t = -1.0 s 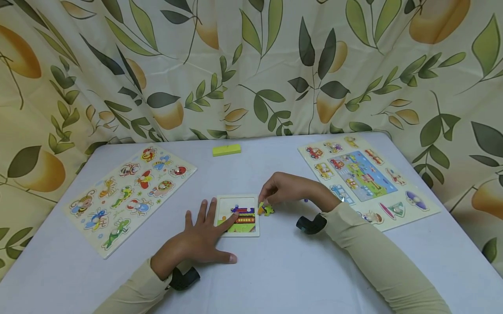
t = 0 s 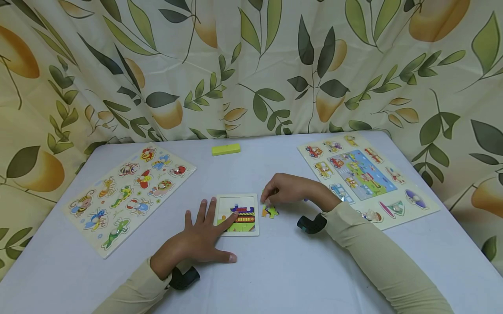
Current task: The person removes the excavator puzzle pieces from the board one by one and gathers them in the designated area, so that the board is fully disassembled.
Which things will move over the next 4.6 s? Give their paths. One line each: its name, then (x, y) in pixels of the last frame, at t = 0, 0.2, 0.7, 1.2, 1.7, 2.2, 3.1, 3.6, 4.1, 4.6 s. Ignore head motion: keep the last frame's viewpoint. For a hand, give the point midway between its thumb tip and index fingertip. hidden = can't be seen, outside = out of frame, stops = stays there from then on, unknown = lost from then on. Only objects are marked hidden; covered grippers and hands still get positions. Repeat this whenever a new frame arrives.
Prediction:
right hand: (274, 203) (273, 200) (267, 196) (262, 196) (252, 199) (245, 201) (244, 201) (244, 200) (243, 206) (246, 199)

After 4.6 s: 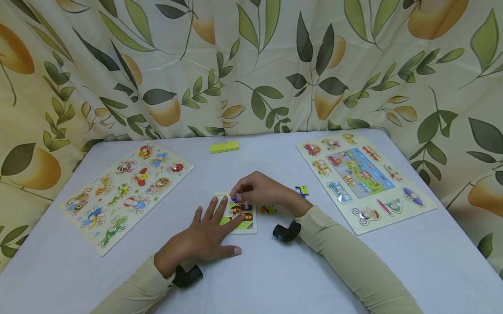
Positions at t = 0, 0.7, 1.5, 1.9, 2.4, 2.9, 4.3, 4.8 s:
purple and red jigsaw piece: (237, 205) (256, 205) (275, 206) (282, 208) (284, 209) stops
right hand: (244, 198) (263, 195) (283, 198) (288, 201) (291, 202) (288, 197) (257, 196) (250, 200)

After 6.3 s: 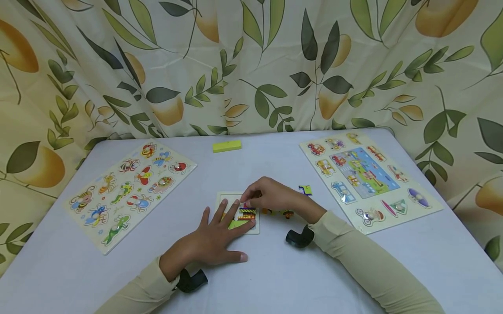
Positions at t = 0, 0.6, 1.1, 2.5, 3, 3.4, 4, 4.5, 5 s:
red jigsaw piece with black stripes: (248, 210) (248, 211) (257, 207) (307, 203) (307, 209) stops
right hand: (253, 204) (255, 206) (263, 203) (314, 198) (315, 203) (313, 202) (314, 202) (314, 197) (304, 193)

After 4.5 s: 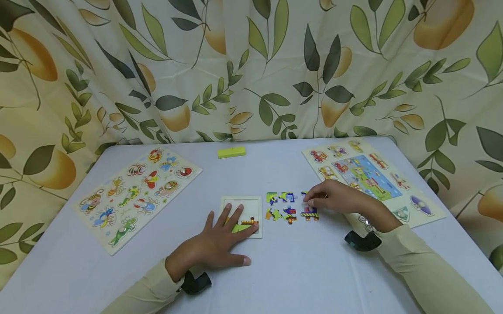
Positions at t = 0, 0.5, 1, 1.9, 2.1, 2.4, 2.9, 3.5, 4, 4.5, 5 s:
green and blue corner jigsaw piece: hidden hidden (229, 226) (229, 226) (229, 226) (229, 226) (229, 226) (227, 226) (230, 222) (242, 218) (254, 216)
right hand: (316, 202) (307, 197) (284, 200) (245, 205) (241, 207) (235, 210) (235, 211) (232, 218) (236, 217) (248, 212) (260, 211)

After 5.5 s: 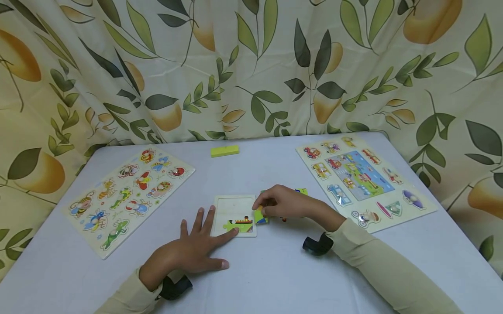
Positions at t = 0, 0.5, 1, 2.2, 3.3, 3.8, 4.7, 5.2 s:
green and blue corner jigsaw piece: (260, 216) (264, 220) (266, 228) stops
right hand: (267, 211) (273, 215) (274, 221) (265, 213) (243, 214) (243, 215) (238, 217) (238, 221)

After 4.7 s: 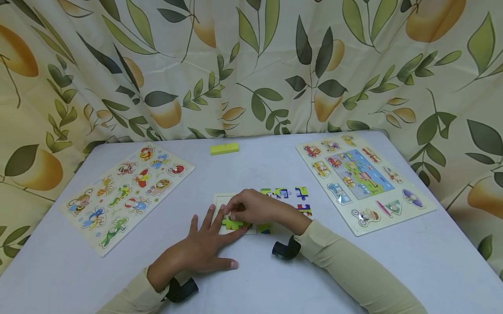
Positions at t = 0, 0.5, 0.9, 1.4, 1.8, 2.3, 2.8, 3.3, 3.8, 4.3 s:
lime green jigsaw piece: (233, 224) (232, 225) (237, 220) (249, 217) (260, 218) (272, 225) (280, 226) (284, 230) stops
right hand: (238, 216) (238, 219) (243, 214) (255, 211) (265, 212) (276, 218) (285, 220) (288, 224) (286, 220) (276, 214)

